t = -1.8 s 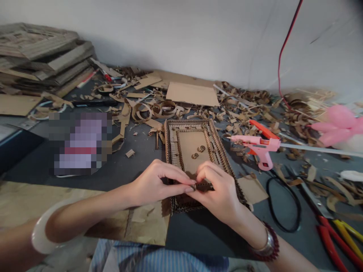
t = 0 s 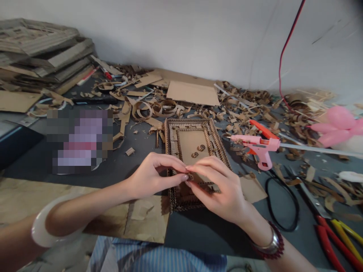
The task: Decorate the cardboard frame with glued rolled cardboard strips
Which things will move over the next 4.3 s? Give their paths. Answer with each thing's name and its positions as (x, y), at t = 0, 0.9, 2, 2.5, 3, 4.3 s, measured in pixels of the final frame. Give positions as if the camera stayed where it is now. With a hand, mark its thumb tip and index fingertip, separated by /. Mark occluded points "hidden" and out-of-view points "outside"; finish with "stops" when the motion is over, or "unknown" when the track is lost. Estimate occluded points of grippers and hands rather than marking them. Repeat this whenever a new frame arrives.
pink hot glue gun: (260, 146) (260, 146) (260, 146) (260, 146) (293, 123) (226, 142)
small rolled cardboard coil: (190, 176) (188, 177) (183, 159) (179, 151) (179, 151) (180, 154)
left hand: (187, 178)/(190, 178) (187, 181)/(197, 176) (186, 167)/(188, 158) (181, 157)/(182, 148) (181, 157)/(182, 148) (183, 161)/(181, 152)
right hand: (192, 180)/(186, 170) (188, 178)/(194, 176) (228, 149)/(227, 153) (263, 159)/(274, 163) (276, 140)/(282, 151) (224, 154)/(227, 147)

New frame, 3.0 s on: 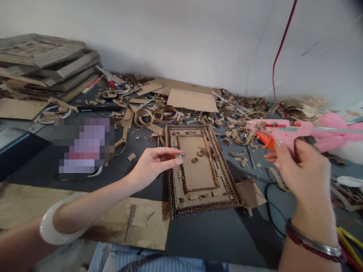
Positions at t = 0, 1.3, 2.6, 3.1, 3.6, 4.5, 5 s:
pink hot glue gun: (284, 131) (223, 149) (234, 146) (238, 146) (238, 147) (235, 145) (232, 149)
left hand: (182, 162)/(183, 153) (184, 167)/(182, 158) (182, 163)/(179, 156) (183, 163)/(179, 157) (184, 168)/(180, 163) (182, 168)/(179, 160) (182, 168)/(177, 157)
right hand: (272, 146)/(278, 157) (223, 159)/(226, 153) (223, 157)/(235, 156) (224, 157)/(238, 157) (222, 156)/(237, 155) (223, 158)/(239, 157) (221, 161)/(233, 157)

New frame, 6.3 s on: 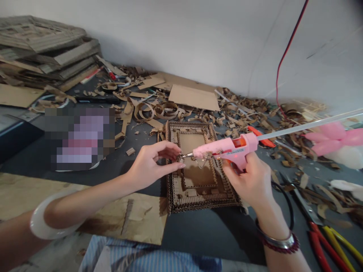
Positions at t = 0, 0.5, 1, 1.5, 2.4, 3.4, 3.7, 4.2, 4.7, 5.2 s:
pink hot glue gun: (231, 149) (232, 149) (238, 149) (238, 149) (266, 137) (237, 146) (231, 150) (234, 149) (224, 151) (219, 156)
right hand: (226, 159)/(231, 159) (229, 158)/(234, 158) (229, 157)/(238, 163) (229, 157)/(239, 163) (249, 145)/(263, 149) (233, 157)/(245, 153) (237, 160)/(242, 151) (242, 160)/(245, 149) (228, 164)/(236, 152) (225, 165)/(232, 157)

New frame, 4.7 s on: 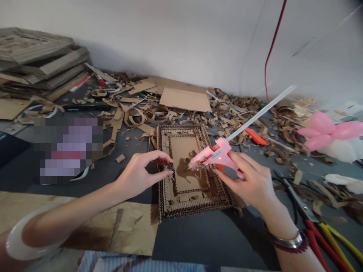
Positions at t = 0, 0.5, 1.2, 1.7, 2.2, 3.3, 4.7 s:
right hand: (219, 167)/(226, 155) (217, 168)/(222, 160) (220, 166)/(219, 159) (221, 166)/(218, 159) (221, 166)/(217, 158) (222, 166)/(216, 158) (221, 168)/(218, 160)

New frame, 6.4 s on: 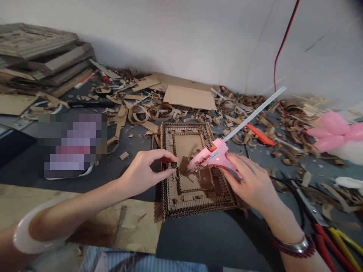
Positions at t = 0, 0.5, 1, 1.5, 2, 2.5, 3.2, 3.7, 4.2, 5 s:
pink hot glue gun: (212, 154) (212, 154) (214, 161) (200, 162) (238, 143) (233, 147) stops
small rolled cardboard coil: (174, 165) (173, 165) (174, 165) (172, 160) (174, 165) (181, 171) (181, 171) (181, 172) (180, 170) (181, 174)
left hand: (174, 169)/(176, 162) (174, 169)/(176, 163) (173, 168)/(176, 162) (173, 164)/(173, 158) (176, 170)/(178, 163) (179, 173)/(186, 170) (182, 175)/(187, 174) (184, 176)/(187, 174) (184, 173)/(183, 175) (183, 190)/(186, 174)
right hand: (224, 166)/(223, 156) (226, 164)/(222, 156) (232, 169)/(223, 163) (233, 171)/(216, 164) (236, 159)/(249, 142) (234, 161)/(244, 146) (233, 162)/(243, 146) stops

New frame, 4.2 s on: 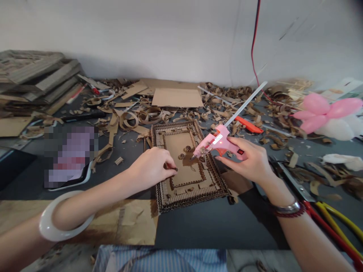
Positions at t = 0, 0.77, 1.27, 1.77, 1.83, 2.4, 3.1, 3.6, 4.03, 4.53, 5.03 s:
pink hot glue gun: (216, 141) (215, 141) (218, 144) (221, 145) (223, 147) (224, 146) (281, 121) (288, 129) (249, 137) (260, 131) (280, 138)
left hand: (175, 170)/(175, 172) (174, 185)/(177, 171) (172, 184)/(175, 164) unknown
right hand: (218, 155)/(224, 139) (218, 156)/(224, 140) (218, 157)/(225, 143) (220, 156)/(228, 148) (221, 154)/(230, 150) (227, 155)/(232, 151) (266, 129)/(281, 132) (274, 137)/(281, 146) (249, 144)/(260, 145) (251, 141)/(252, 140) (269, 146)/(269, 143)

